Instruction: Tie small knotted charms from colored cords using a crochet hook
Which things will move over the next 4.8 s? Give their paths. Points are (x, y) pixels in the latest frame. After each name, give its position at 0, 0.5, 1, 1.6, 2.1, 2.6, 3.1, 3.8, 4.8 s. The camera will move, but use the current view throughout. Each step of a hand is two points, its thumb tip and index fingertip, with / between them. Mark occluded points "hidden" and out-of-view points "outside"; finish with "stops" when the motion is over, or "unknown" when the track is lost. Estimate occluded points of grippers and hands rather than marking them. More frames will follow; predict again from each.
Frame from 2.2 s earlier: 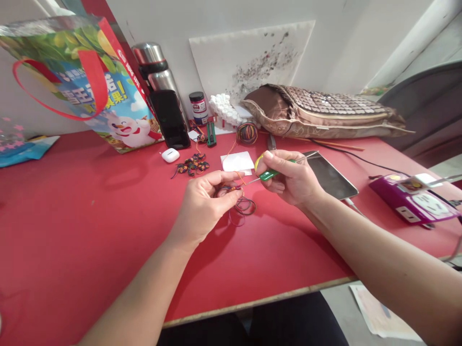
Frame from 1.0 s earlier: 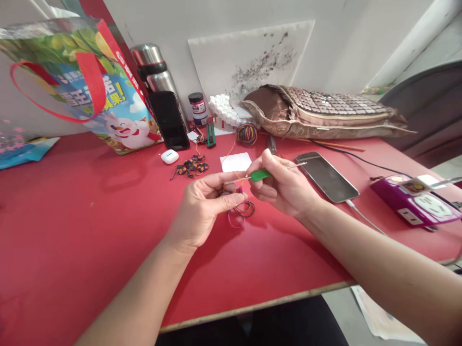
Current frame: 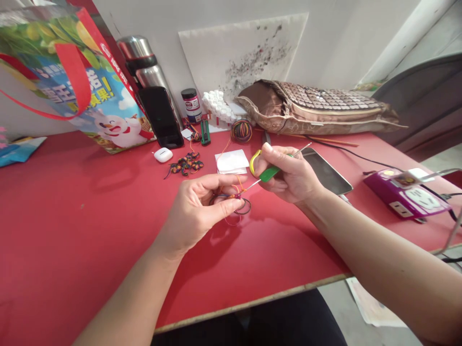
green-handled crochet hook: (275, 169) (276, 168) (268, 188) (274, 170) (274, 172) (267, 185) (264, 196) (259, 189) (257, 189)
multicolored cord with knotted end: (238, 200) (235, 197) (234, 195) (234, 196) (234, 196) (234, 199) (233, 199) (231, 196) (227, 191)
left hand: (247, 200)/(247, 181) (244, 196)/(243, 176) (244, 191)/(239, 174) (243, 194)/(240, 172) (240, 196)/(241, 175) (231, 196)/(239, 181) (232, 197)/(236, 185) (237, 188)/(233, 173) (223, 178)/(221, 158)
right hand: (264, 141)/(259, 174) (258, 145)/(255, 172) (245, 172)/(248, 195) (261, 136)/(256, 174) (255, 150)/(251, 178) (244, 170)/(251, 195) (239, 184)/(266, 204) (237, 178)/(248, 198) (231, 186)/(227, 185)

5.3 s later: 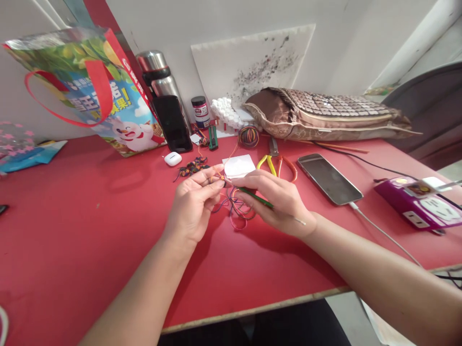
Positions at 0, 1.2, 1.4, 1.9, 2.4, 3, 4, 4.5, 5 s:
green-handled crochet hook: (257, 198) (273, 186) (276, 179) (275, 178) (266, 175) (260, 181) (261, 179) stops
left hand: (228, 181)/(224, 166) (229, 188)/(235, 170) (232, 191)/(241, 171) (236, 192)/(241, 168) (233, 181)/(229, 159) (241, 188)/(234, 165) (237, 182)/(230, 163) (240, 183)/(228, 159) (233, 178)/(223, 154)
right hand: (238, 197)/(229, 188) (248, 183)/(253, 193) (255, 178)/(261, 188) (255, 176)/(262, 184) (254, 167)/(251, 174) (249, 175)/(246, 183) (247, 170)/(245, 180) (252, 164)/(243, 169) (252, 167)/(249, 174)

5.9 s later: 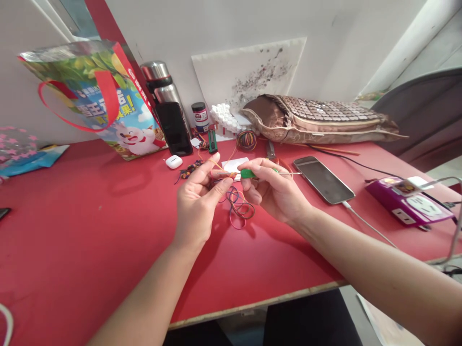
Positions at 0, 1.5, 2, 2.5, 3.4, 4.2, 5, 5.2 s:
green-handled crochet hook: (258, 173) (275, 166) (279, 168) (261, 170) (253, 188) (274, 176) (281, 172) (281, 172)
multicolored cord with knotted end: (235, 192) (232, 190) (235, 198) (235, 190) (235, 196) (248, 204) stops
left hand: (235, 178)/(220, 154) (231, 182)/(225, 157) (232, 190)/(234, 167) (237, 179)/(223, 156) (241, 182)/(225, 158) (257, 208)/(253, 172) stops
right hand: (250, 166)/(242, 170) (263, 158)/(257, 168) (267, 160)/(263, 173) (255, 161)/(244, 165) (241, 188)/(230, 173) (257, 155)/(258, 189) (267, 147)/(262, 185) (267, 147)/(263, 185)

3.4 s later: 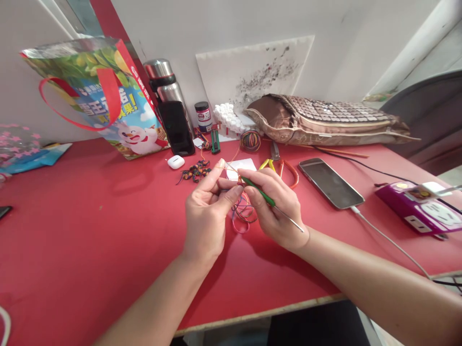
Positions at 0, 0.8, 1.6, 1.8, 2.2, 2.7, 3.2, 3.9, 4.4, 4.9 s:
green-handled crochet hook: (260, 192) (282, 179) (289, 176) (289, 176) (288, 178) (276, 199) (255, 216) (274, 197) (282, 181) (268, 176)
multicolored cord with knotted end: (240, 200) (253, 208) (252, 210) (253, 210) (250, 207) (239, 200) (234, 199) (237, 197) (240, 200) (238, 194)
left hand: (246, 185)/(230, 160) (264, 213)/(259, 175) (262, 212)/(259, 177) (262, 213)/(259, 177) (259, 208)/(255, 177) (244, 190)/(239, 175) (237, 184)/(228, 168) (233, 187)/(224, 159) (240, 191)/(242, 165) (241, 186)/(229, 159)
right hand: (246, 192)/(236, 176) (264, 158)/(264, 193) (275, 149)/(268, 188) (276, 149)/(269, 188) (270, 155)/(268, 189) (249, 199)/(243, 200) (235, 202)/(227, 190) (252, 194)/(242, 196) (263, 177)/(259, 188) (258, 166)/(247, 171)

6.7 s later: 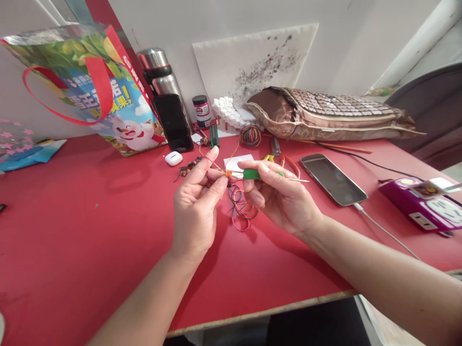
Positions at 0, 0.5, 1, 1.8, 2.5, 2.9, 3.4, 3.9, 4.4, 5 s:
green-handled crochet hook: (263, 175) (261, 177) (257, 195) (260, 193) (276, 184) (286, 180) (286, 178) (273, 176) (268, 175) (264, 179)
multicolored cord with knotted end: (234, 190) (233, 192) (231, 196) (233, 196) (233, 195) (235, 197) (234, 200) (238, 194) stops
left hand: (228, 177)/(218, 149) (229, 178)/(214, 147) (224, 177)/(212, 152) (227, 183)/(220, 148) (226, 184)/(223, 150) (227, 190)/(234, 155) (226, 196)/(234, 161) (239, 184)/(228, 152) (238, 177)/(231, 156) (239, 177)/(224, 154)
right hand: (256, 167)/(240, 167) (254, 168)/(239, 169) (244, 196)/(227, 177) (249, 192)/(227, 176) (267, 180)/(247, 177) (273, 174)/(256, 180) (278, 168)/(261, 177) (267, 165)/(248, 169) (260, 166)/(245, 168) (257, 170)/(234, 168)

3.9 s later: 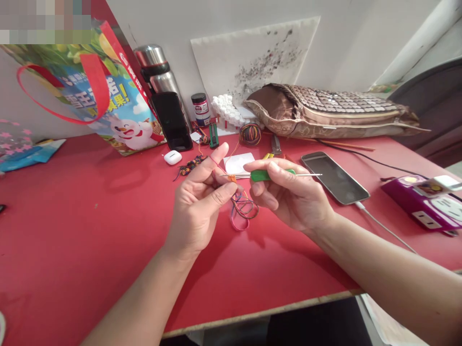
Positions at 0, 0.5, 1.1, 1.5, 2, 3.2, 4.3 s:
green-handled crochet hook: (273, 175) (268, 174) (263, 178) (257, 193) (262, 180) (269, 180) (290, 175)
multicolored cord with knotted end: (238, 193) (236, 191) (235, 191) (236, 196) (238, 198) (243, 201) hidden
left hand: (238, 183)/(226, 150) (237, 176)/(229, 155) (238, 176)/(222, 153) (243, 177)/(233, 165) (242, 187)/(233, 158) (258, 202)/(250, 164) unknown
right hand: (266, 163)/(247, 168) (260, 164)/(244, 166) (256, 169)/(233, 167) (245, 190)/(228, 170) (252, 174)/(237, 177) (257, 176)/(248, 185) (265, 179)/(270, 187)

